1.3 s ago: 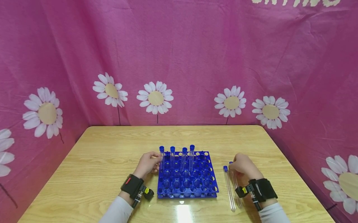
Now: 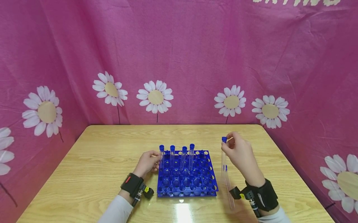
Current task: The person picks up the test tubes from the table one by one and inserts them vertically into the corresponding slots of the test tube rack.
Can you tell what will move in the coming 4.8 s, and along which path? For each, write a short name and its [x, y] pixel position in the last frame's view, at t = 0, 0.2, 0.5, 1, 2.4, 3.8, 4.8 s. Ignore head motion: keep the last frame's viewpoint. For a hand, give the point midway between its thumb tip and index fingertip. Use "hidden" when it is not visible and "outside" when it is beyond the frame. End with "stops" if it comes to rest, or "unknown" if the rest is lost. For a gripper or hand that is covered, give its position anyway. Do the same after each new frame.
clear test tube with blue cap: [224, 160] [218, 157] [212, 154] [206, 154] [201, 158] stops
right hand: [225, 141] [221, 139] [215, 139] [209, 141] [204, 147] [225, 164] [225, 165]

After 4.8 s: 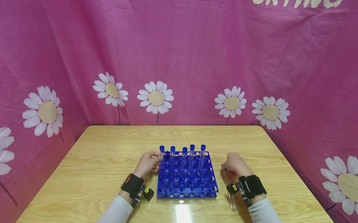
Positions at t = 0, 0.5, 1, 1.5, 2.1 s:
clear test tube with blue cap: [229, 188] [228, 182] [227, 172] [226, 163] [220, 155]
right hand: [225, 166] [225, 160] [227, 151] [228, 143] [225, 139]

